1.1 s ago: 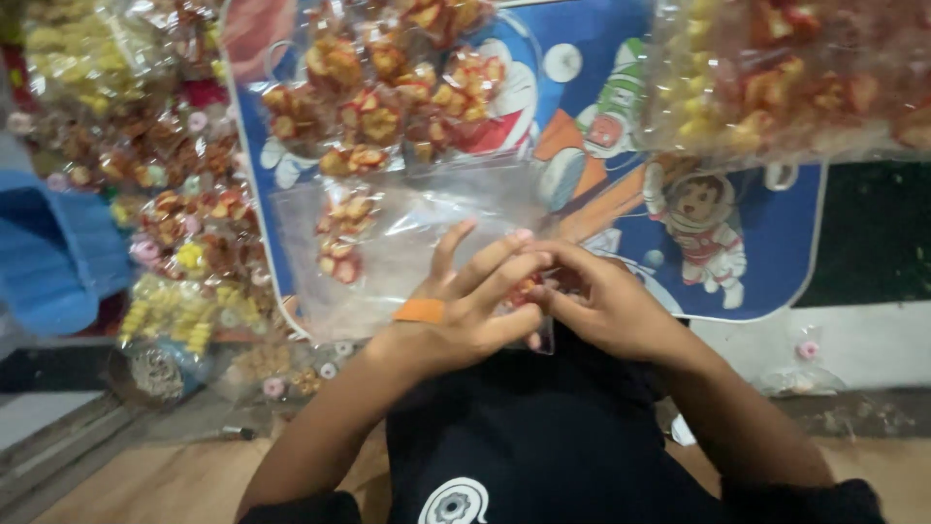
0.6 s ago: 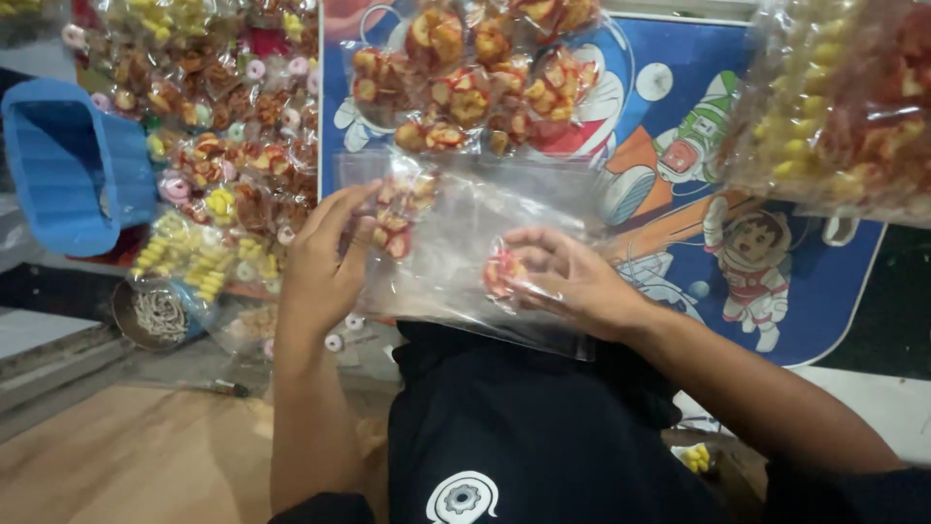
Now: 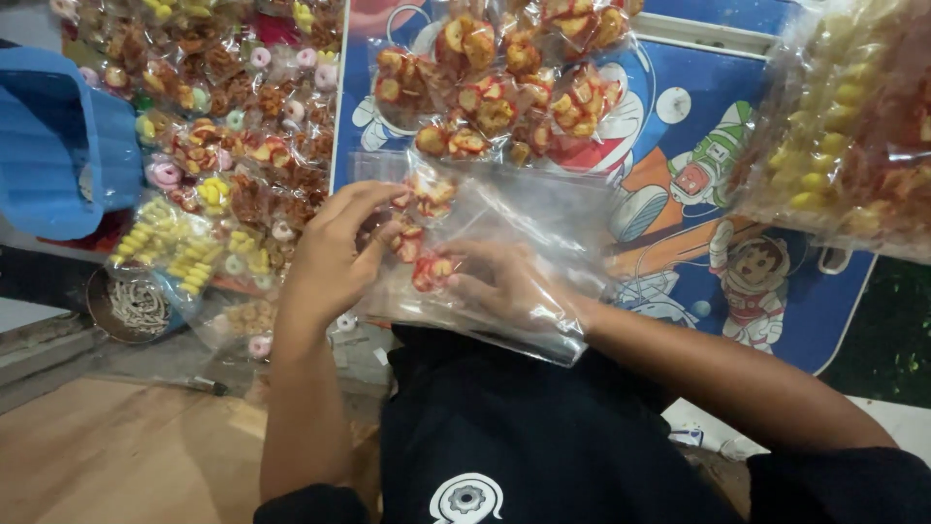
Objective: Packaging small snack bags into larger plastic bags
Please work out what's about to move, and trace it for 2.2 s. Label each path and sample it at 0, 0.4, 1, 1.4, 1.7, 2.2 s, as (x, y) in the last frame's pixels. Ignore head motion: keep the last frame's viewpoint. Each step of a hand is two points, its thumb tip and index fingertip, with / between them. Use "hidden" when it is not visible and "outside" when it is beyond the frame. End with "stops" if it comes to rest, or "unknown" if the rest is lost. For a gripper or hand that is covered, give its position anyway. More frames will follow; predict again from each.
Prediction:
large clear plastic bag: (483, 259) (482, 255) (483, 253) (483, 287) (482, 281) (489, 286)
small bag of red-orange snacks: (433, 271) (417, 264) (400, 282) (390, 294) stops
left hand: (399, 227)/(406, 192) (431, 268)/(429, 219) (502, 311)/(511, 298) (388, 240)/(398, 205) (396, 240)/(402, 207) (400, 244)/(405, 210)
right hand: (442, 283)/(433, 250) (427, 283)/(430, 254) (426, 287)/(426, 262) (415, 312)/(409, 285) (448, 333)/(409, 305) (448, 332)/(413, 311)

